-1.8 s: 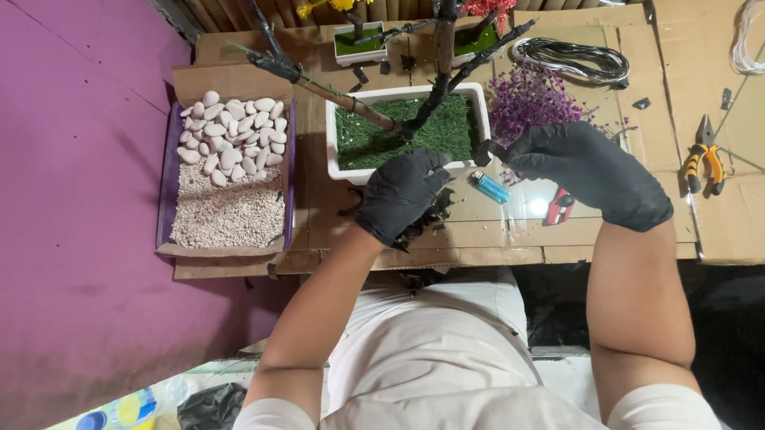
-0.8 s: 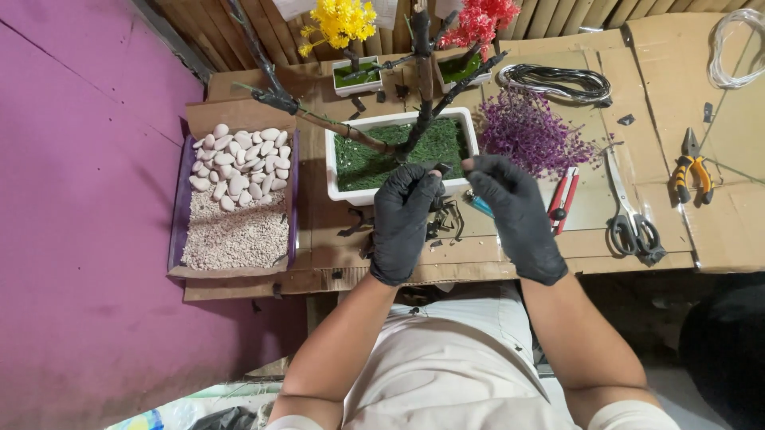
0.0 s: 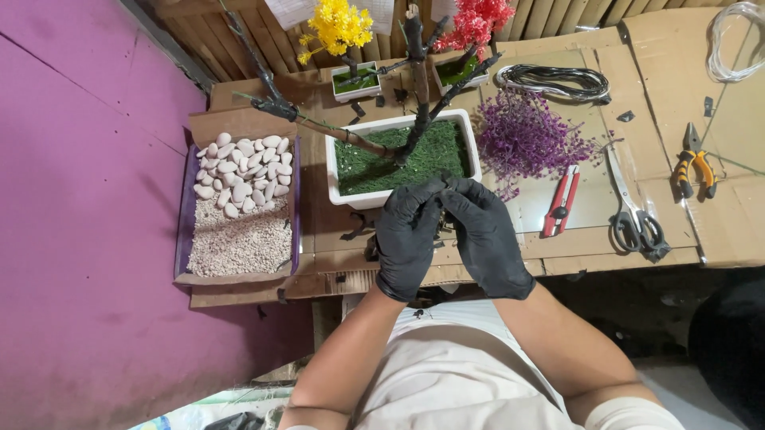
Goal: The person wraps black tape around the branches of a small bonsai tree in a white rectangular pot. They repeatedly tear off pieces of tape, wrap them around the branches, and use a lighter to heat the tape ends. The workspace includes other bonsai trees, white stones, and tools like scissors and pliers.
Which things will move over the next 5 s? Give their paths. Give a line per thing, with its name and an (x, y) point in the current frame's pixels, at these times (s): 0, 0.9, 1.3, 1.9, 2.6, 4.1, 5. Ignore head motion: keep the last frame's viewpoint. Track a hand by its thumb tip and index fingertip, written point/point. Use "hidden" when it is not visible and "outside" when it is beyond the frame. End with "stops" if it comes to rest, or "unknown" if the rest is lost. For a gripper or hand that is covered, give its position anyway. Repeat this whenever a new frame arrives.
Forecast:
black tape strip: (443, 184) (456, 173) (426, 181) (432, 162) (427, 112) (430, 123) (415, 129)
left hand: (435, 197)/(432, 179) (425, 231)/(428, 232) (435, 190)/(430, 160) (418, 152)/(417, 141) (401, 103)/(402, 98) (430, 110)/(433, 83) (392, 123)/(392, 104)
right hand: (436, 190)/(437, 188) (462, 162)/(469, 155) (441, 194)/(440, 181) (446, 174)/(446, 158) (451, 122)/(454, 106) (429, 146)/(433, 145) (435, 139)/(431, 126)

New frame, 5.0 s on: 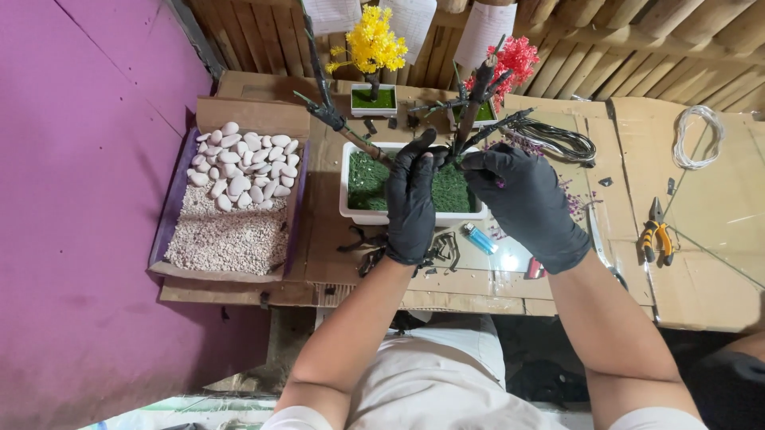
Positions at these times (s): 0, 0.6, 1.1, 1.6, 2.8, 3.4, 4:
black tape strip: (452, 160) (458, 163) (467, 144) (477, 148) (465, 127) hidden hidden
left hand: (431, 150)/(433, 133) (451, 155)/(434, 133) (442, 131)/(432, 114) (455, 132)/(446, 111) (461, 132)/(453, 114) (460, 131)/(451, 103) (458, 126)/(447, 114)
right hand: (470, 173)/(469, 160) (477, 171)/(474, 157) (492, 155)/(492, 144) (503, 160)/(505, 151) (469, 85)/(475, 88) (451, 80)/(455, 40) (485, 135)/(483, 116)

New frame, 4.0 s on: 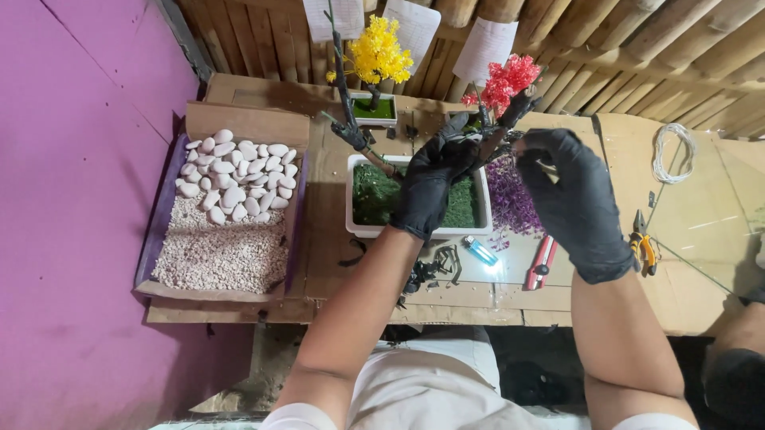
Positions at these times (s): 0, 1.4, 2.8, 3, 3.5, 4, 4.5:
left hand: (472, 144)/(460, 132) (474, 134)/(469, 110) (463, 142)/(445, 135) (451, 142)/(442, 137) (452, 140)/(447, 138) (467, 130)/(455, 128) (481, 118)/(472, 91)
right hand: (513, 160)/(513, 141) (465, 177)/(462, 154) (470, 189)/(476, 187) (500, 188)/(494, 191) (535, 156)/(526, 149) (510, 126)/(512, 132) (544, 111)/(521, 126)

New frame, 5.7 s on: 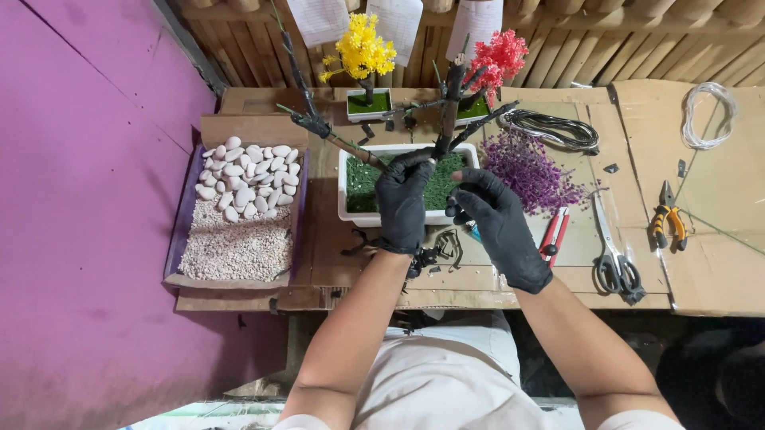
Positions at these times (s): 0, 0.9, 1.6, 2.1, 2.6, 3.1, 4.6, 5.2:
left hand: (435, 162)/(431, 155) (458, 181)/(451, 171) (431, 130)/(431, 123) (439, 121)/(437, 111) (443, 132)/(439, 118) (441, 117)/(436, 114) (431, 142)/(424, 136) (454, 165)/(442, 159)
right hand: (457, 196)/(454, 176) (445, 156)/(449, 149) (478, 137)/(481, 130) (463, 115)/(470, 108) (458, 109)/(463, 101) (446, 107)/(446, 98) (460, 183)/(454, 163) (437, 144)/(440, 147)

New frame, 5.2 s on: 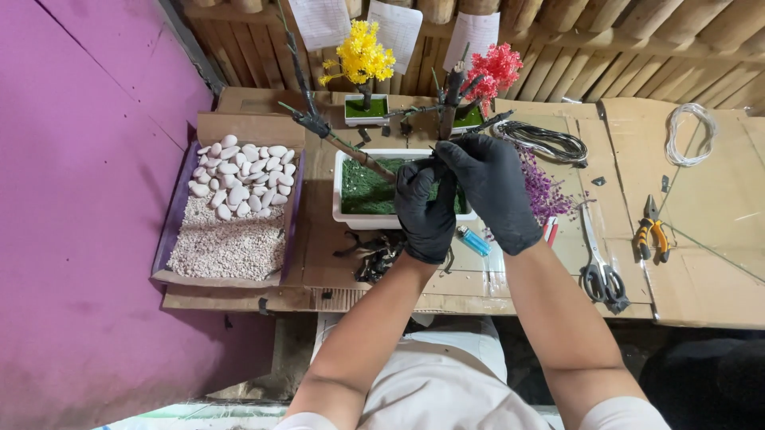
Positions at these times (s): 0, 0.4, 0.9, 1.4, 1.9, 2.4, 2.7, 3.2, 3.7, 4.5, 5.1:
black tape strip: (436, 160) (441, 151) (443, 141) (447, 139) hidden hidden hidden (437, 144) stops
left hand: (453, 167)/(441, 161) (432, 178)/(439, 167) (425, 134)/(429, 124) (451, 136)/(443, 129) (448, 136)/(439, 129) (450, 137)/(439, 128) (450, 137)/(440, 126) (403, 127)/(405, 115) (433, 129)/(435, 111) (421, 134)/(416, 133) (436, 146)/(431, 144)
right hand: (437, 146)/(440, 150) (453, 154)/(453, 144) (464, 128)/(467, 127) (466, 130)/(471, 125) (488, 131)/(509, 89) (467, 136)/(476, 128) (466, 137)/(475, 133) (450, 114)/(458, 111) (462, 70)/(455, 76) (466, 186)/(467, 167) (435, 144)/(437, 139)

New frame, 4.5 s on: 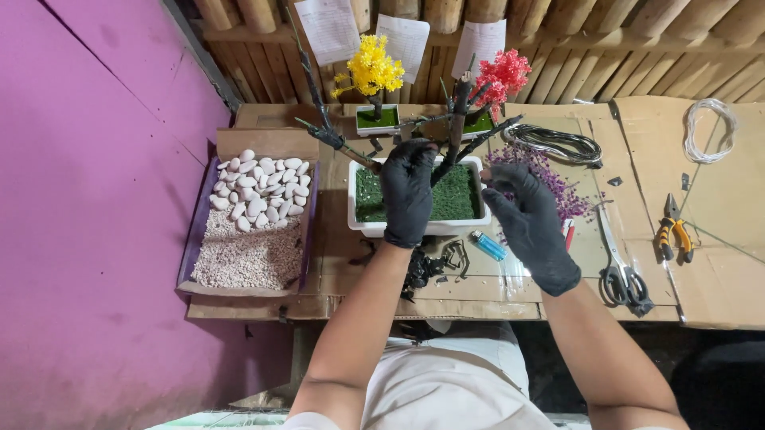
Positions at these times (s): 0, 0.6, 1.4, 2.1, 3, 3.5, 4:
blue lighter: (488, 245) hidden hidden hidden (490, 233) (485, 190) (474, 163)
left hand: (431, 142)/(426, 141) (446, 154)/(442, 151) (411, 159)/(423, 150) (447, 151)/(437, 132) (446, 149)/(435, 133) (449, 147)/(436, 127) (449, 147)/(437, 125)
right hand: (478, 192)/(478, 173) (445, 152)/(447, 147) (446, 150)/(449, 153) (466, 146)/(475, 144) (487, 242)/(490, 231) (486, 179)/(474, 191) (461, 174)/(463, 177)

